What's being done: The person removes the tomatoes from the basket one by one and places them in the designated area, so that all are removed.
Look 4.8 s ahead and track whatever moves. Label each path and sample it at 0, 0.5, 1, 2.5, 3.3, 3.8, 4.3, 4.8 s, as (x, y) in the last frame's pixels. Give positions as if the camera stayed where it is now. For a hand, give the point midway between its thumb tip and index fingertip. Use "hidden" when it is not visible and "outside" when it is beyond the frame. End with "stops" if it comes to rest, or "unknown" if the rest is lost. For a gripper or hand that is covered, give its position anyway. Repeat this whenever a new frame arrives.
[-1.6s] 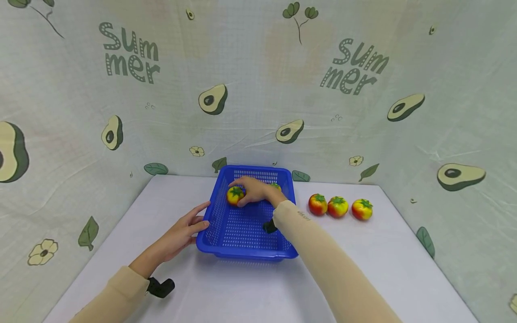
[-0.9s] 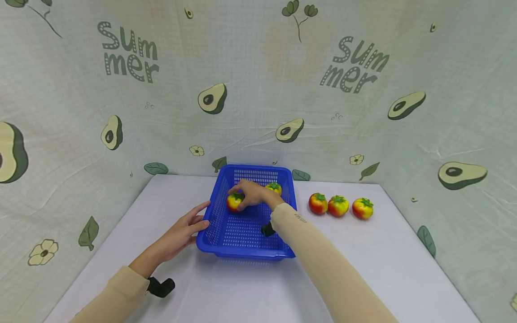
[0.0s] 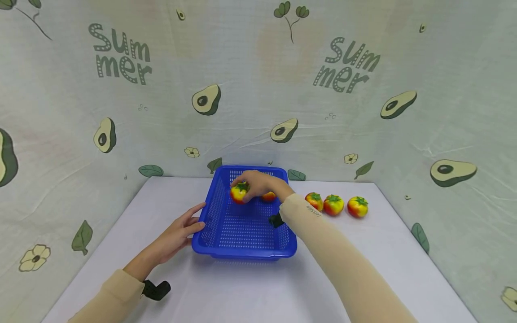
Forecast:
red and yellow tomato: (240, 193) (255, 184) (277, 180) (321, 206) (321, 223) stops
right hand: (237, 195) (252, 186) (276, 182) (320, 210) (320, 227) (320, 228) (321, 227) (322, 212)

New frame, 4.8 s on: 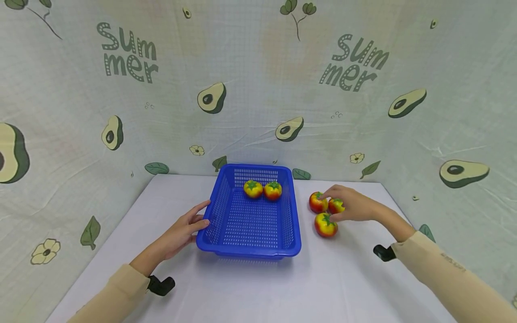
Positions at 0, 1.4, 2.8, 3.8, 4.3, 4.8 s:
right hand: (327, 212) (279, 178) (249, 187) (245, 198) (246, 198) (250, 189)

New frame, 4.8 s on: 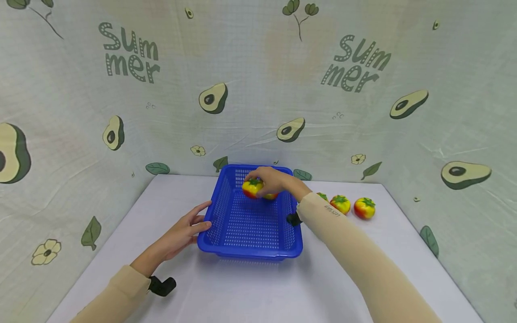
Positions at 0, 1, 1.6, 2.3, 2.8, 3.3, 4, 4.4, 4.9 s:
red and yellow tomato: (253, 188) (295, 188) (328, 201) (354, 215) (355, 224) stops
right hand: (251, 190) (295, 192) (330, 204) (355, 219) (356, 227) (353, 230) (353, 231) (353, 226) (336, 201)

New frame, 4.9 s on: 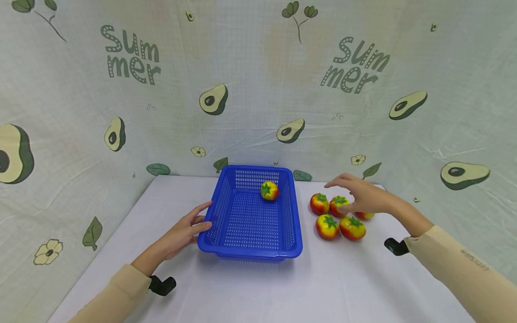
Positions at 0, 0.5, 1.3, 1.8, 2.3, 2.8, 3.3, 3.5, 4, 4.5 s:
red and yellow tomato: (270, 190) (270, 190) (270, 190) (270, 190) (269, 191) (267, 191) (266, 196) (266, 194) (275, 182) (298, 185)
right hand: (335, 202) (297, 185) (268, 179) (265, 186) unknown

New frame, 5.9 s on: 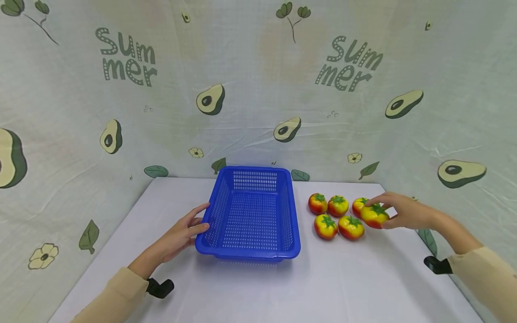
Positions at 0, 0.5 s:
right hand: (377, 219) (381, 229)

